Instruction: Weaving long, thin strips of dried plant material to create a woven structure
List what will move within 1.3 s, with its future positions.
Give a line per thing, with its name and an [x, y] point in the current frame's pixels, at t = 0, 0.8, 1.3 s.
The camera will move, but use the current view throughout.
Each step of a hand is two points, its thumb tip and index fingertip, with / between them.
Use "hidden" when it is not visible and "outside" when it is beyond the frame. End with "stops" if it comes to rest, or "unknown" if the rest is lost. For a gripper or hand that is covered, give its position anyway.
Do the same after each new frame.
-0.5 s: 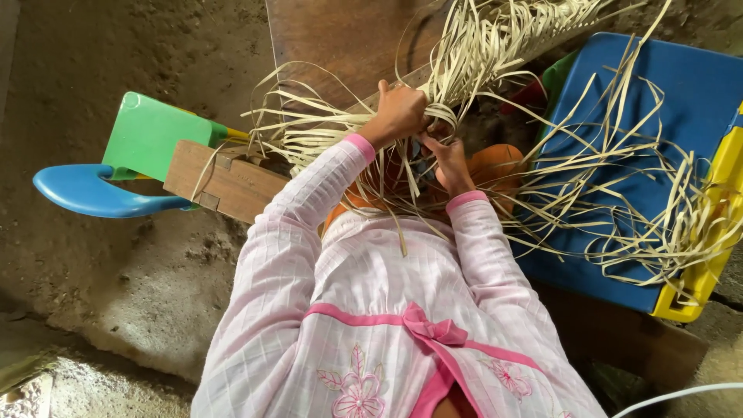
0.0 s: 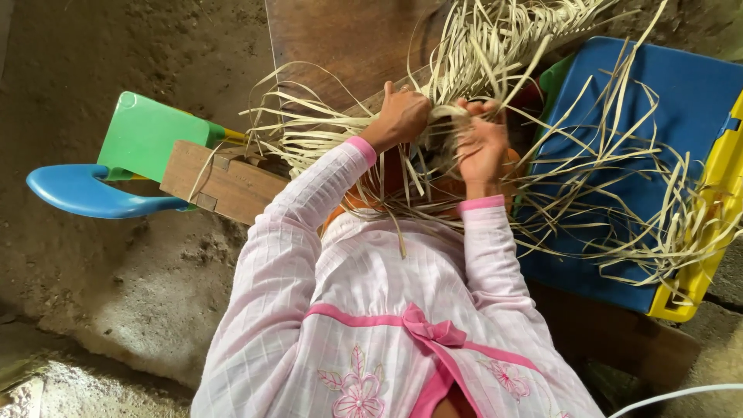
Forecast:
partly woven bundle of pale plant strips: [470, 66] [471, 63] [485, 55]
long loose dried plant strip: [502, 102] [618, 144] [536, 96]
left hand: [420, 116]/[418, 122] [421, 104]/[418, 117] [468, 82]/[458, 87]
right hand: [482, 117]/[489, 106] [597, 130]/[690, 140] [442, 121]/[458, 114]

